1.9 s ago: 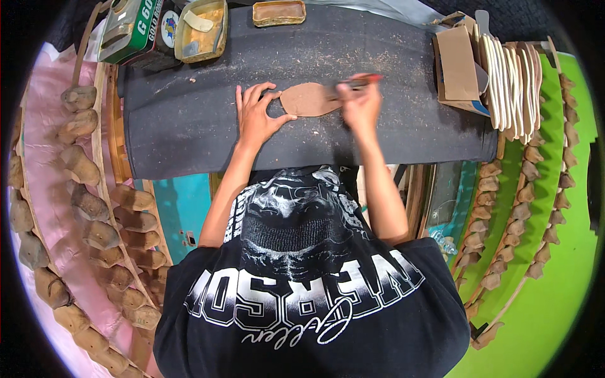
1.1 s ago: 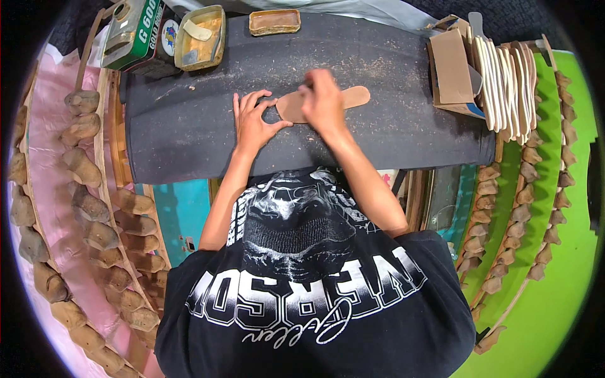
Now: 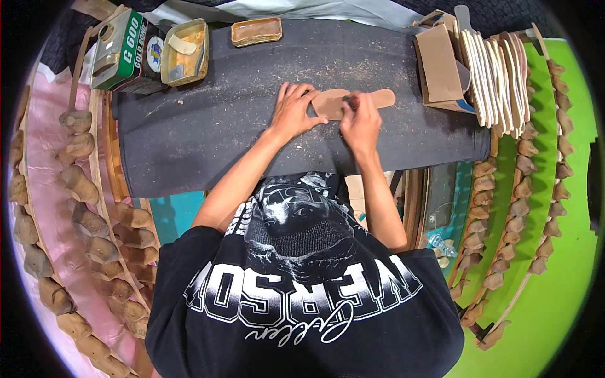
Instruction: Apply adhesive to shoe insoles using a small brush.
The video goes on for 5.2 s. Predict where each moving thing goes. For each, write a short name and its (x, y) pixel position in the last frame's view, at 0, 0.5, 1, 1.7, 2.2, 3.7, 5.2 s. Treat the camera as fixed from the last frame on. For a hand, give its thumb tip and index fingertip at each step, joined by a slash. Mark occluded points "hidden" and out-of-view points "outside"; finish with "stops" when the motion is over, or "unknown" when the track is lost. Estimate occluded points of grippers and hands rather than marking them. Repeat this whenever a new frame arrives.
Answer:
small brush with red-tipped handle: (352, 100) (360, 94) (365, 92) (341, 105) (276, 108) (366, 93) (283, 12)
brown insole with white underside: (346, 102) (304, 116) stops
left hand: (324, 123)/(318, 92) (277, 144)/(264, 118) (277, 144)/(264, 117) (277, 144)/(263, 117) (276, 142)/(262, 116) (276, 144)/(263, 117) (259, 68)/(236, 38)
right hand: (349, 105)/(352, 97) (351, 98)/(356, 91) (349, 95)/(357, 88) (336, 110)/(335, 100) (278, 112)/(279, 101) (354, 96)/(361, 89) (278, 20)/(289, 17)

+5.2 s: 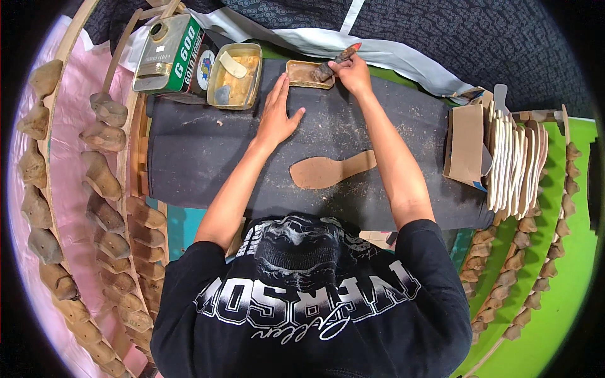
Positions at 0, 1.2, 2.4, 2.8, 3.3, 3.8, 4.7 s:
brown insole with white underside: (335, 170) (334, 169) (335, 168) (325, 197) (282, 259) (268, 288) (260, 271)
left hand: (301, 110)/(285, 75) (310, 174)/(302, 137) (297, 178)/(284, 148) (289, 220)/(266, 189) (260, 290)/(257, 281) (259, 309)/(254, 305) (255, 276)/(239, 270)
right hand: (328, 64)/(338, 62) (365, 131)/(370, 120) (374, 181)/(378, 171) (368, 195)/(370, 188) (318, 235)/(315, 227) (289, 273)/(283, 269) (284, 275)/(278, 269)

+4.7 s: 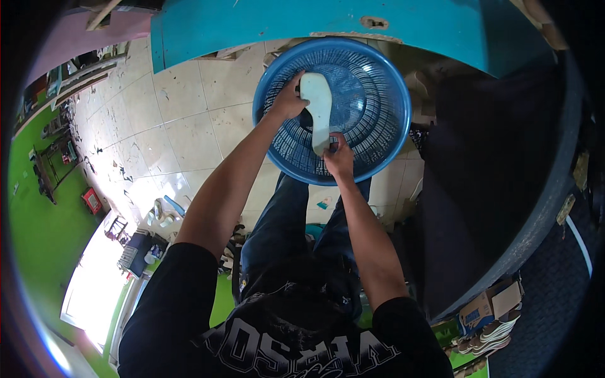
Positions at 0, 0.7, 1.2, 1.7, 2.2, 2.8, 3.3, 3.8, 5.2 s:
brown insole with white underside: (319, 109) (312, 105) (310, 100) (313, 101) (313, 101) hidden hidden hidden hidden
left hand: (308, 104)/(302, 69) (301, 126)/(306, 90) (310, 140)/(309, 107) (392, 187)/(419, 149) (485, 236)/(505, 228) (516, 216)/(527, 212) (514, 244)/(516, 248) (505, 317)/(499, 330) (527, 333)/(531, 329)
right hand: (323, 149)/(328, 136) (317, 139)/(321, 126) (318, 143)/(326, 127) (415, 196)/(433, 181) (480, 260)/(487, 254) (497, 241)/(507, 238) (495, 268)/(498, 267) (471, 349)/(472, 350) (493, 351)/(489, 353)

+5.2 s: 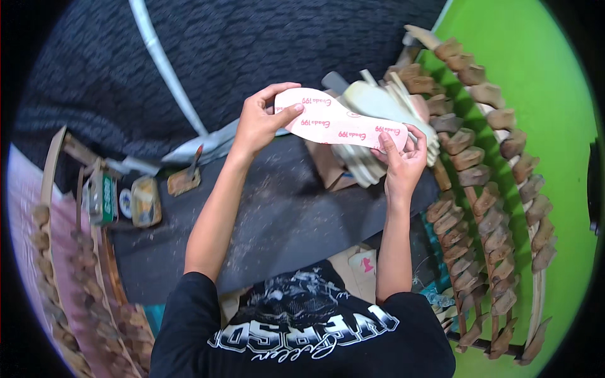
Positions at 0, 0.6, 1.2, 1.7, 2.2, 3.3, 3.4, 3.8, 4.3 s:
small brush with red-tipped handle: (195, 163) (195, 163) (195, 163) (202, 160) (183, 168) (203, 247) (212, 240) (196, 264) (202, 272)
white insole with red printed logos: (340, 123) (227, 239) (228, 243) (224, 246) (224, 246) (224, 246) (224, 246) (228, 252) (228, 255)
left hand: (302, 107)/(299, 89) (205, 239)/(203, 232) (207, 246)/(203, 241) (189, 192)/(177, 170) (193, 191)/(185, 172) (216, 263)/(201, 244) (216, 264)/(202, 245) (221, 275)/(207, 261) (222, 280)/(210, 261)
right hand: (387, 133)/(402, 124) (259, 224)/(263, 216) (260, 232)/(266, 221) (203, 155)/(212, 152) (190, 165)/(193, 160) (217, 245)/(219, 241) (227, 237)/(230, 233) (211, 263)/(211, 256) (219, 265)/(217, 262)

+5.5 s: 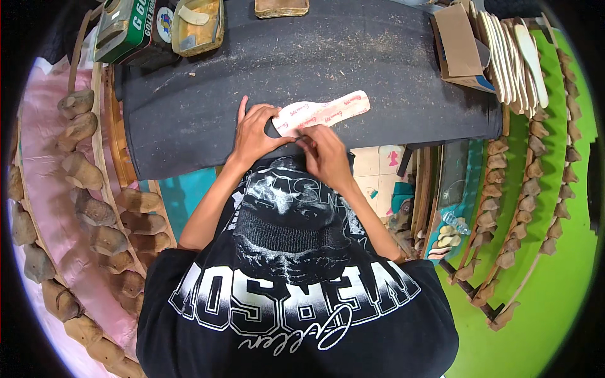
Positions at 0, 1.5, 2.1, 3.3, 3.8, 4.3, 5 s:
small brush with red-tipped handle: (302, 138) (353, 92) (331, 96) outside outside (340, 4) (296, 110)
left hand: (292, 140)/(279, 114) (289, 141)/(281, 114) (289, 141)/(278, 109) (290, 134)/(278, 107) (290, 134)/(279, 109) (290, 134)/(279, 108) (289, 137)/(277, 101)
right hand: (314, 140)/(309, 132) (341, 91)/(346, 90) (325, 96)/(330, 94) outside outside outside (295, 110)/(300, 106)

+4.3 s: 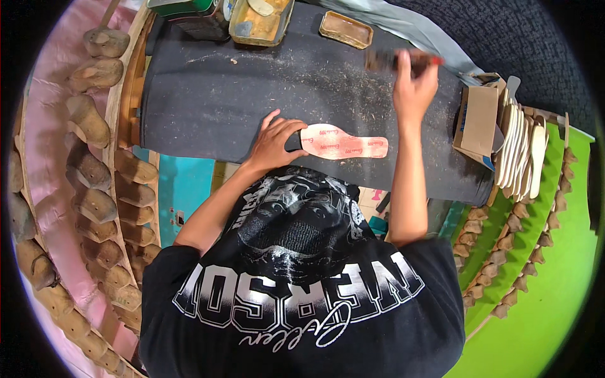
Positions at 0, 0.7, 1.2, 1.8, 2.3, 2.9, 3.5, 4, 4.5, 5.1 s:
small brush with red-tipped handle: (405, 60) (324, 137) (340, 132) (323, 137) (315, 143) (312, 161) (311, 153) (314, 168) (347, 166) (344, 162)
left hand: (306, 153)/(305, 126) (304, 155)/(307, 121) (305, 157)/(311, 119) (307, 156)/(312, 117) (308, 155)/(314, 114) (306, 157)/(315, 117) (305, 155)/(309, 131) (301, 150)/(309, 131) (300, 149)/(309, 132) (313, 164)/(314, 129)
right hand: (396, 52)/(402, 54) (323, 137)/(329, 135) (332, 127)/(340, 126) (320, 136)/(327, 133) (311, 147)/(316, 142) (317, 161)/(313, 156) (322, 162)/(313, 153) (321, 174)/(317, 168) (337, 161)/(344, 157) (343, 161)/(349, 159)

